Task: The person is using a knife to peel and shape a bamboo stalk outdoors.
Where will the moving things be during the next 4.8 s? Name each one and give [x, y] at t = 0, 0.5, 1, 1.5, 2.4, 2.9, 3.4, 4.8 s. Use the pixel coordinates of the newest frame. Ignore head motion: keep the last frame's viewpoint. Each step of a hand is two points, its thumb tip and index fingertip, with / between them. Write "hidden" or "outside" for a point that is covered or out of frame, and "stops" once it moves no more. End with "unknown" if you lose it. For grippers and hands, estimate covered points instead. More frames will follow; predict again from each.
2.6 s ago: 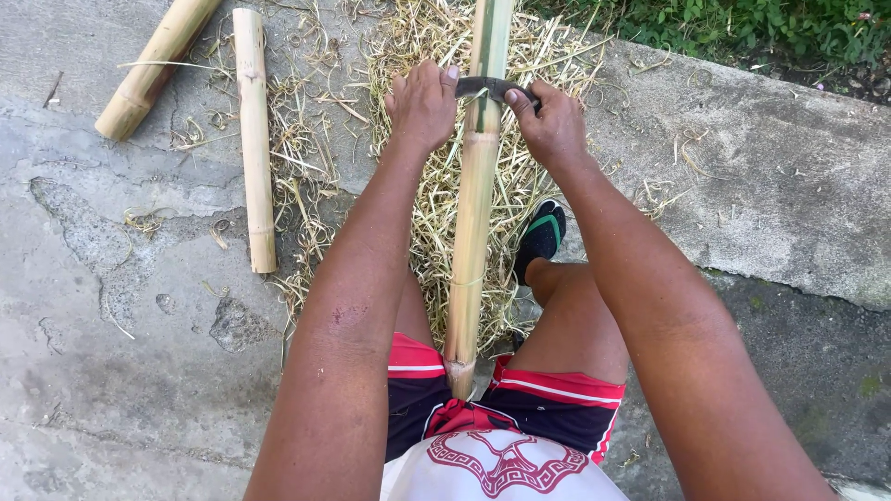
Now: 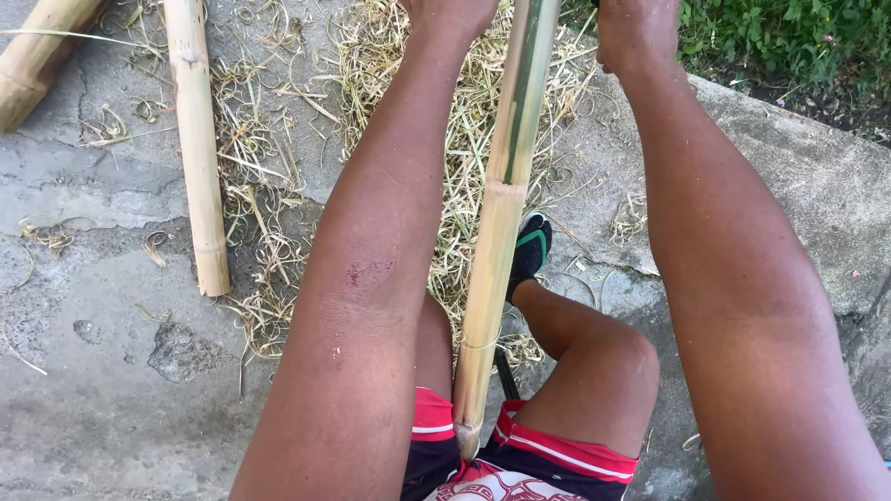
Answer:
curved knife with black handle: hidden [587, 12] [581, 22] [570, 32] [546, 63] [534, 88] [527, 107] [501, 144]
right hand: outside/[605, 23] outside/[601, 19] [595, 10]/[591, 5] [594, 3]/[593, 42] [577, 59]/[573, 100] [565, 81]/[563, 123] [557, 101]/[555, 140] [528, 140]/[528, 176]

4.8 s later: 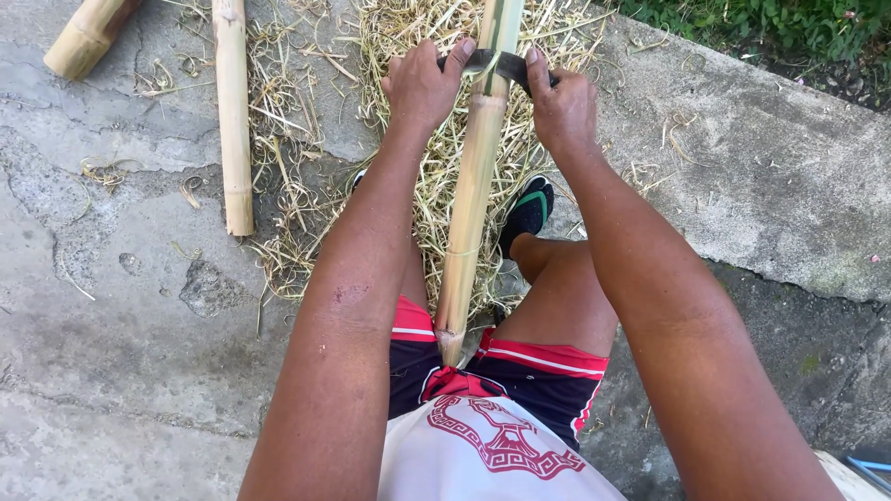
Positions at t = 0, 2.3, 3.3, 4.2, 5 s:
curved knife with black handle: [507, 64] outside [510, 24] [494, 132] outside
left hand: [468, 46]/[443, 75] outside [494, 6]/[449, 12] [473, 123]/[438, 127] unknown
right hand: [531, 55]/[532, 102] outside [539, 19]/[519, 68] [521, 126]/[503, 157] outside

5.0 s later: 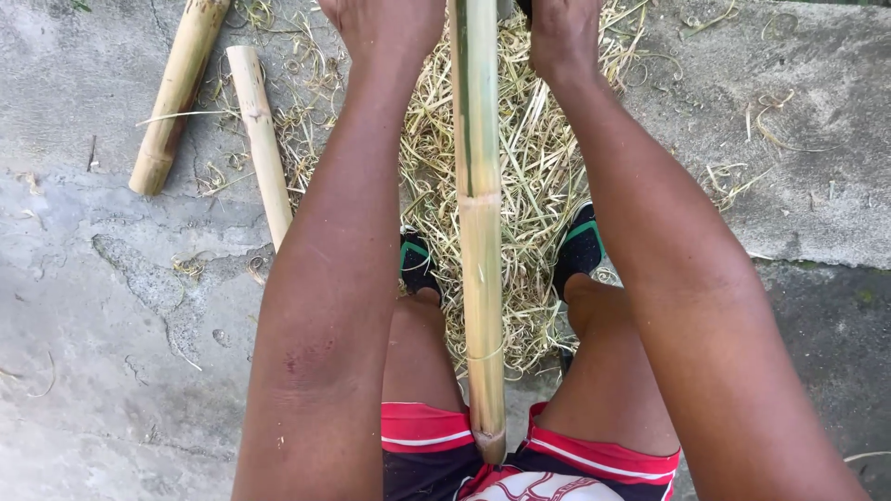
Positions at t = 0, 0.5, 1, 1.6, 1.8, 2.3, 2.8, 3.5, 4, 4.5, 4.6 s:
curved knife with black handle: [523, 6] [488, 47] [482, 121] [481, 199] [485, 200] [491, 269] [539, 256] [688, 247] [694, 225] [656, 226] [642, 226]
long partly peeled bamboo stalk: [480, 244] [480, 244] [480, 244] [480, 244] [480, 244] [480, 244] [480, 244] [469, 225] [473, 211] [480, 212] [479, 220]
right hand: outside/[540, 1] [528, 39]/[514, 85] [515, 107]/[505, 148] [514, 185]/[509, 214] [514, 185]/[507, 212] [522, 247]/[518, 272] [582, 275]/[560, 299] [734, 300]/[669, 308] [726, 271]/[662, 289] [698, 261]/[643, 284] [680, 257]/[631, 282]

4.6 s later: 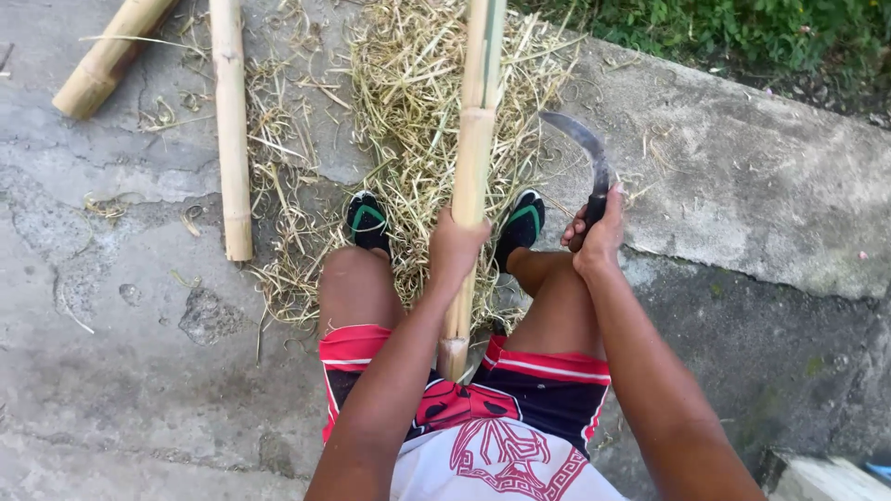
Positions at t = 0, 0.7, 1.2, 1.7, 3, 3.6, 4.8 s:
curved knife with black handle: [600, 163] [497, 50] outside outside [494, 57] [480, 118] [494, 29]
left hand: [486, 231]/[460, 217] [465, 17]/[442, 47] unknown
right hand: [625, 186]/[587, 212] [526, 39]/[522, 89] outside outside [520, 45]/[516, 91] [504, 108]/[505, 146] [521, 14]/[519, 60]

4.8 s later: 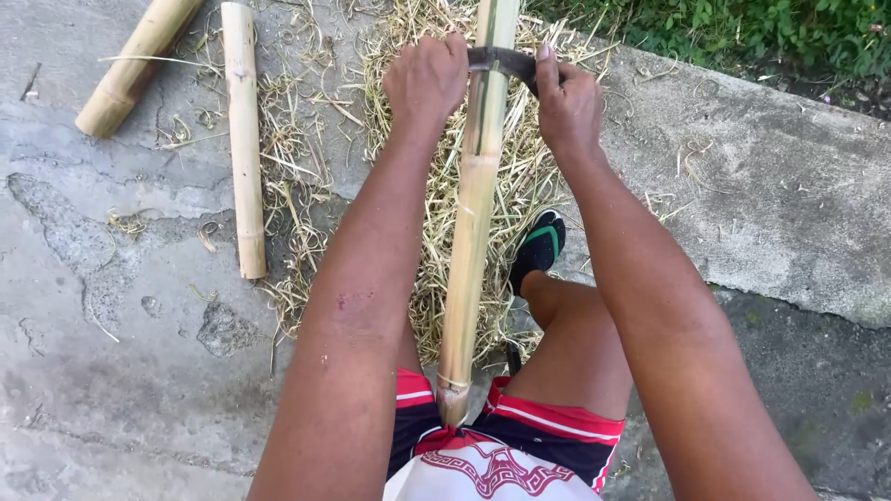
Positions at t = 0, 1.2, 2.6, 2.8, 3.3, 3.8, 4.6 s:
curved knife with black handle: [512, 63] [476, 317] [584, 294] [581, 292] [572, 292] [592, 268] outside
long partly peeled bamboo stalk: [473, 205] [473, 205] [473, 205] [473, 205] [472, 198] [478, 225] [477, 215]
thin curled bamboo shaving: hidden [426, 290] hidden [184, 155] [160, 135] stops
left hand: [448, 37]/[446, 75] [427, 300]/[428, 327] [391, 344]/[381, 351] [291, 319]/[211, 319] [468, 406]/[437, 352] [458, 315]/[447, 284] outside
right hand: [543, 53]/[538, 95] [502, 310]/[505, 322] [612, 308]/[573, 330] [609, 309]/[570, 331] [602, 310]/[565, 332] [570, 275]/[577, 258] outside

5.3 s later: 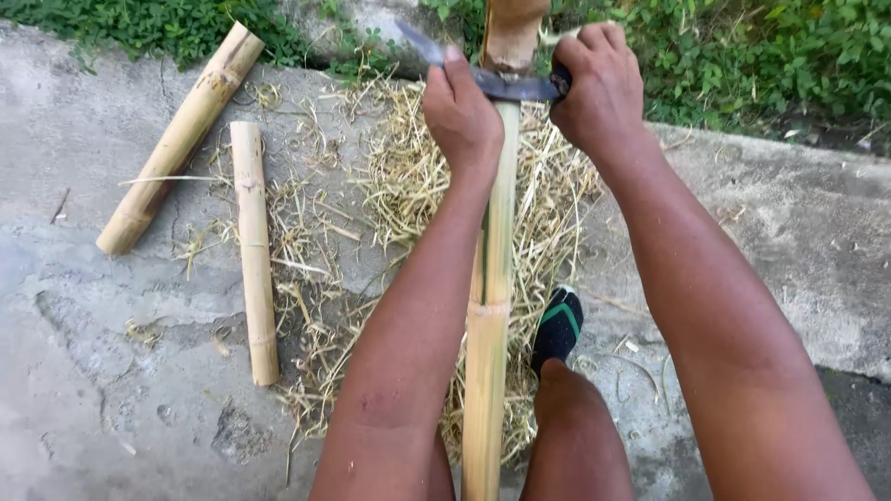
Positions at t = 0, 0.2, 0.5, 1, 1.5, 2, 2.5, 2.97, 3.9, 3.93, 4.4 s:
curved knife with black handle: [501, 88] [499, 114] [497, 118] [492, 90] [486, 122] [489, 130] [495, 89] [496, 87] [483, 111] [484, 97] [488, 118]
left hand: [447, 52]/[474, 77] [450, 75]/[475, 96] [447, 85]/[473, 109] [446, 80]/[482, 110] [446, 110]/[463, 123] [452, 116]/[465, 128] [456, 80]/[468, 96] [464, 70]/[476, 88] [456, 100]/[468, 118] [457, 94]/[470, 113] [452, 105]/[463, 128]
right hand: [566, 82]/[563, 69] [552, 110]/[549, 96] [554, 108]/[551, 104] [556, 87]/[554, 82] [556, 105]/[547, 96] [546, 122]/[539, 117] [548, 103]/[539, 89] [540, 78]/[536, 72] [539, 107]/[534, 99] [538, 98]/[535, 92] [555, 106]/[548, 97]

